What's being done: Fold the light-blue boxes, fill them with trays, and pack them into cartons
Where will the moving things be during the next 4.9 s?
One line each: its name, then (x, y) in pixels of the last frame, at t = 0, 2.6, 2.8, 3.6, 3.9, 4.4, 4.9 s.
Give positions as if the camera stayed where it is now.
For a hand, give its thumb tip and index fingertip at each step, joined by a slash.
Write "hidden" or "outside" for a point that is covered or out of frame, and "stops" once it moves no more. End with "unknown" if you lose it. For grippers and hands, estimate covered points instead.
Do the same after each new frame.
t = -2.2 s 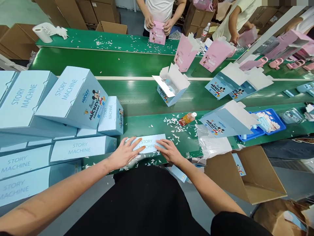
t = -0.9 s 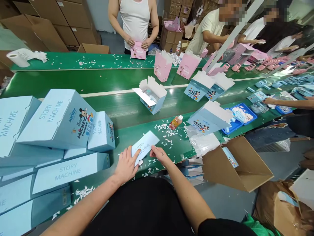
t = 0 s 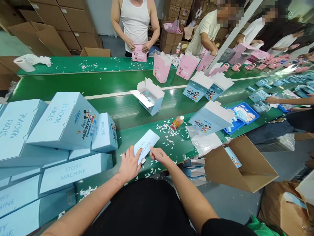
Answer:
light-blue Story Machine box: (146, 146) hidden (76, 190) stops
light-blue Story Machine box: (149, 98) (136, 118) (139, 127) (143, 143) (140, 138) (142, 140) (146, 149)
right hand: (149, 149)/(149, 160) (163, 132)/(158, 131) (168, 145)/(161, 146) (164, 159)/(162, 152) (162, 152)/(163, 155) (166, 141)/(167, 134) (164, 158)/(160, 149)

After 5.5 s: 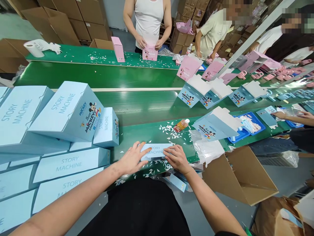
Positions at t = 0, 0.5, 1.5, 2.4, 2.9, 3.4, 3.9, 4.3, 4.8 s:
light-blue Story Machine box: (155, 152) (157, 151) (159, 150) (157, 151) (156, 153) (148, 144) stops
left hand: (147, 160)/(152, 149) (146, 158)/(152, 149) (145, 157)/(152, 148) (144, 158)/(152, 149) (144, 160)/(151, 150) (142, 160)/(142, 148) stops
right hand: (167, 157)/(162, 154) (146, 157)/(147, 159) (171, 146)/(168, 142) (167, 159)/(161, 156) (167, 164)/(160, 157) (164, 142)/(159, 146) (156, 140)/(154, 151) (156, 139)/(155, 151) (151, 141)/(153, 149)

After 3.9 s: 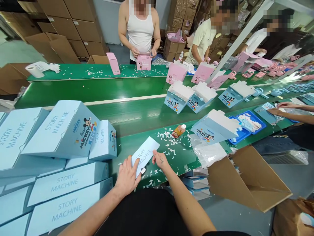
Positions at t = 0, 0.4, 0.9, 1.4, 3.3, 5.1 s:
light-blue Story Machine box: (145, 155) (145, 154) (144, 154) (143, 155) (144, 152) (83, 122)
light-blue Story Machine box: (178, 98) (178, 98) (178, 98) (178, 98) (178, 98) (153, 94)
right hand: (153, 149)/(153, 161) (153, 148)/(153, 160) (149, 150)/(151, 158) (144, 168)/(143, 176) (132, 169)/(137, 177) (161, 102)/(160, 103)

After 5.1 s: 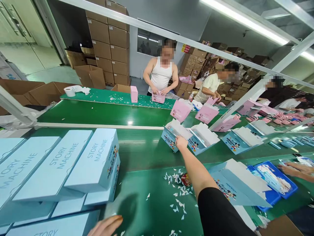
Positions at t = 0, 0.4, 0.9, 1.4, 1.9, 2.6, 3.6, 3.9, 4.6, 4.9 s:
light-blue Story Machine box: (175, 136) (165, 168) outside outside outside (161, 230) outside outside outside outside
right hand: (177, 140)/(176, 140) (174, 166)/(168, 164) outside outside/(163, 233) outside outside/(172, 221) outside/(167, 235) outside (184, 201)/(188, 186) outside/(166, 226)

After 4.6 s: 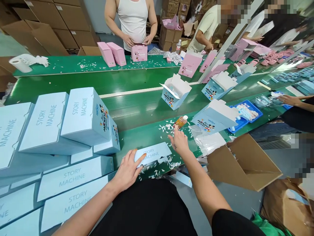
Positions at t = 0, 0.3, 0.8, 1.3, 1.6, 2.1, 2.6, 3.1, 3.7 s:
light-blue Story Machine box: (153, 155) (151, 155) (150, 155) (151, 156) (151, 155) (144, 148) (142, 147) stops
left hand: (141, 166)/(145, 155) (140, 166)/(146, 155) (140, 167)/(147, 156) (138, 169)/(148, 156) (138, 168)/(148, 157) (139, 164)/(142, 152) (139, 163)/(140, 149) stops
right hand: (170, 135)/(172, 125) (162, 162)/(157, 150) (164, 160)/(157, 157) (165, 160)/(157, 156) (165, 161)/(157, 156) (172, 147)/(172, 139) (149, 141)/(150, 153) (147, 142)/(150, 153) (140, 157)/(144, 168)

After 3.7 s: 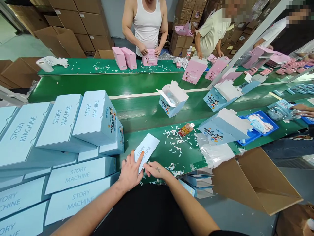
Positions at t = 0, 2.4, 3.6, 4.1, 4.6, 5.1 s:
light-blue Story Machine box: (146, 151) (61, 173) stops
light-blue Story Machine box: (173, 99) (155, 127) (158, 171) (159, 170) (162, 174) (164, 174)
left hand: (141, 168)/(143, 152) (94, 209)/(95, 178) (136, 184)/(146, 175) (145, 173)/(144, 171) (142, 173)/(148, 168) (152, 182)/(150, 166)
right hand: (144, 162)/(146, 173) (169, 134)/(166, 133) (174, 188)/(170, 178) (171, 167)/(176, 161) (182, 170)/(175, 168) (174, 178)/(169, 174)

